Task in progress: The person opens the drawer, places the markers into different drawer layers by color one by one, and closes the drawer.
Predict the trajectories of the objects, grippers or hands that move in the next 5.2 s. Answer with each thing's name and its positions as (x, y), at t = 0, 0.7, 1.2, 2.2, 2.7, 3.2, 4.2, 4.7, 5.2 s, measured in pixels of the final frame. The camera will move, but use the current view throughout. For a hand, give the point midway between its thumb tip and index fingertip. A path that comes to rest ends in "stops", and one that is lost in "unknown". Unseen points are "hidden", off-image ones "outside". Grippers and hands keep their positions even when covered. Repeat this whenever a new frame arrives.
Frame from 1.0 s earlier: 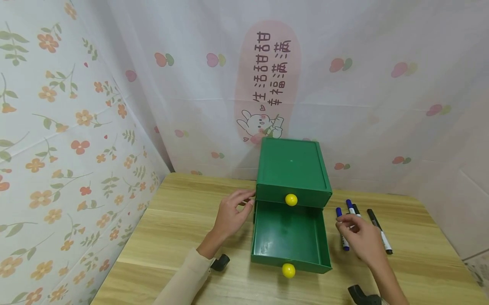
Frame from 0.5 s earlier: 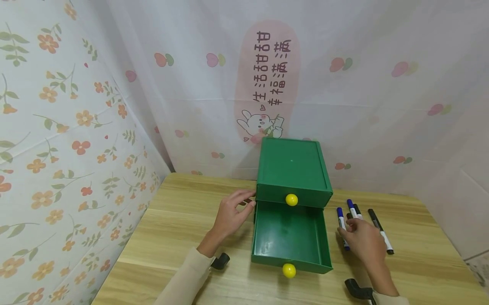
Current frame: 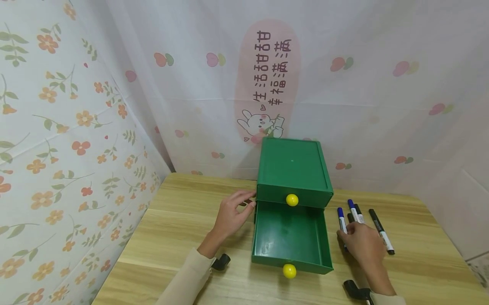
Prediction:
blue-capped marker: (344, 228) (347, 224) (351, 221) (349, 224) (346, 228) (340, 231) (311, 223) (301, 223) (292, 225)
right hand: (347, 234) (352, 229) (356, 226) (358, 233) (356, 237) (349, 241) (321, 230) (309, 228) (299, 229)

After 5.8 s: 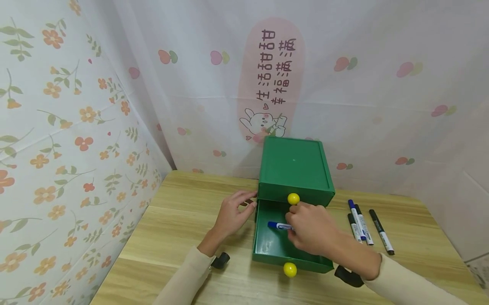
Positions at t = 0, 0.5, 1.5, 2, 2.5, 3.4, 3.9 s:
blue-capped marker: (287, 227) (280, 233) (274, 241) stops
right hand: (295, 230) (295, 238) (285, 247) (297, 235) (326, 221) (361, 219) (363, 220)

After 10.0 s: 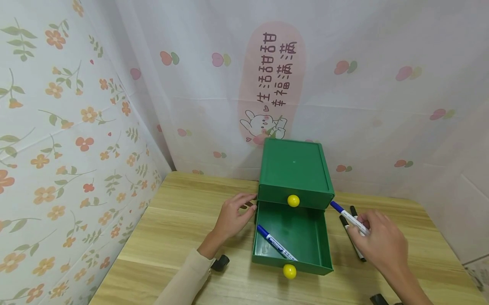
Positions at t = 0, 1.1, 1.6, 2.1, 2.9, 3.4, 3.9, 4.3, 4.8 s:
blue-capped marker: (351, 219) (340, 227) (326, 226) (311, 223) (295, 224) (290, 224) (284, 229) (280, 233) (280, 236)
right hand: (361, 228) (351, 236) (338, 234) (322, 229) (304, 229) (299, 230) (296, 234) (294, 241) (294, 246)

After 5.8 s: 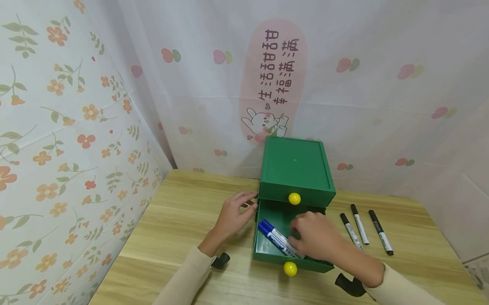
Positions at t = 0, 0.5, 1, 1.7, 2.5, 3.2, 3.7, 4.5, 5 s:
green drawer with yellow knob: (292, 240) (292, 240) (292, 240) (294, 238) (293, 230) (291, 220) (291, 215) (291, 214) (292, 210)
right hand: (294, 240) (305, 242) (305, 271) (299, 279) (296, 263) (297, 238) (298, 230) (297, 223) (297, 219)

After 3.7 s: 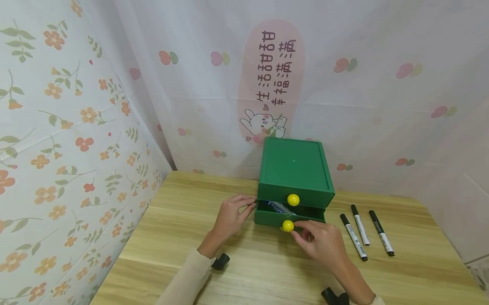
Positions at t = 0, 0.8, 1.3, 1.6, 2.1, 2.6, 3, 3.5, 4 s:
right hand: (297, 232) (296, 224) (296, 220) (296, 221) (295, 228) (288, 232) (288, 233) (288, 242) (291, 253)

